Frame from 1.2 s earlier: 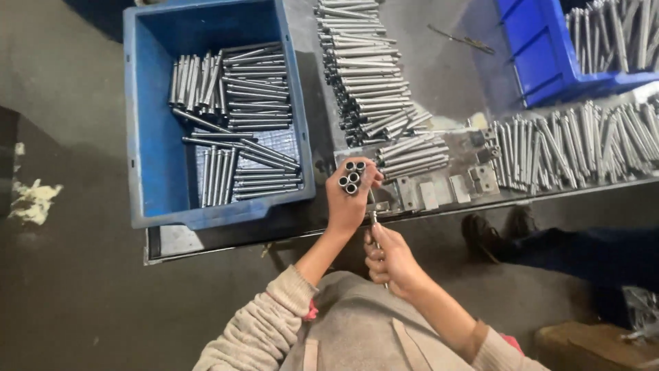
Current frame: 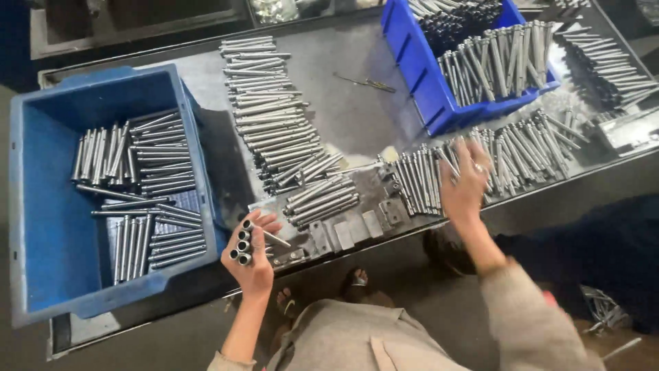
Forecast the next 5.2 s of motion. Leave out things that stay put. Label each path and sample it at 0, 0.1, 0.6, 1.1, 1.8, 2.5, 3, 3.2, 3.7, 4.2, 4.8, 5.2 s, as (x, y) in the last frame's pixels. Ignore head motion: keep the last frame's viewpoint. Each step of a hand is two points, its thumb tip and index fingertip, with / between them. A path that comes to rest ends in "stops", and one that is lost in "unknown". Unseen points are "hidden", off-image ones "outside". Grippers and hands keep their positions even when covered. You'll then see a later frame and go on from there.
bunch of steel tubes: (243, 243) (245, 245) (240, 243) (244, 236) (251, 231) (244, 234) (261, 241) (242, 236) (244, 234) (244, 232) (248, 236) (244, 248)
steel tube: hidden hidden (309, 259) (290, 295) (331, 228) hidden hidden hidden hidden hidden hidden hidden
steel tube: hidden hidden hidden hidden hidden hidden (294, 228) (292, 278) (291, 296) (343, 240) hidden hidden
thin metal gauge pin: (275, 238) (272, 235) (261, 248) (267, 245) (275, 240) (273, 231) hidden hidden hidden hidden (275, 230) hidden
left hand: (257, 226)/(261, 213) (262, 227)/(261, 210) (256, 226)/(267, 223) (257, 227)/(266, 211) (263, 219)/(275, 215) (255, 222)/(264, 210) (278, 230)/(286, 214) (254, 227)/(269, 213) (255, 225)/(270, 213) (251, 221)/(268, 208) (258, 223)/(269, 206) (258, 235)/(270, 210)
right hand: (443, 162)/(456, 142) (427, 164)/(456, 134) (311, 252)/(304, 272) (284, 274)/(289, 299) (325, 236)/(332, 232) (424, 203)/(418, 185) (291, 232)/(295, 236) (290, 280)/(292, 296) (287, 274)/(283, 296) (335, 249)/(338, 246) (432, 165)/(455, 140) (273, 235)/(278, 233)

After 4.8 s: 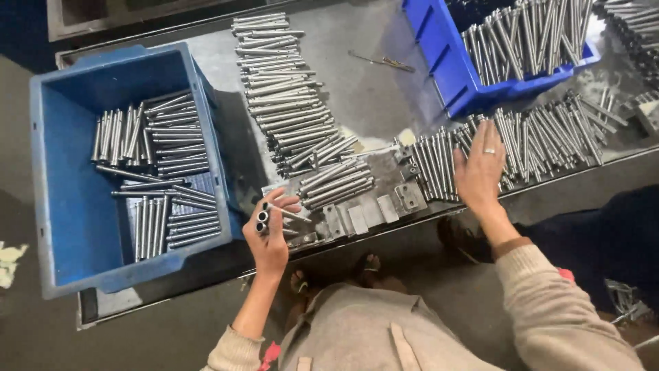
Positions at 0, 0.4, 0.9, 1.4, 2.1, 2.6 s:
bunch of steel tubes: (263, 218) (259, 230) (253, 223) (247, 211) (252, 213) (257, 219)
steel tube: hidden (289, 209) (301, 280) (310, 289) (304, 285) (346, 172)
left hand: (273, 206)/(284, 189) (273, 218)/(285, 193) (263, 213)/(281, 204) (261, 207)/(266, 190) (262, 208)/(271, 192) (251, 211)/(283, 201)
right hand: (454, 151)/(481, 124) (288, 218)/(292, 216) (295, 258)/(283, 272) (306, 268)/(296, 284) (296, 255)/(293, 274) (342, 173)/(342, 184)

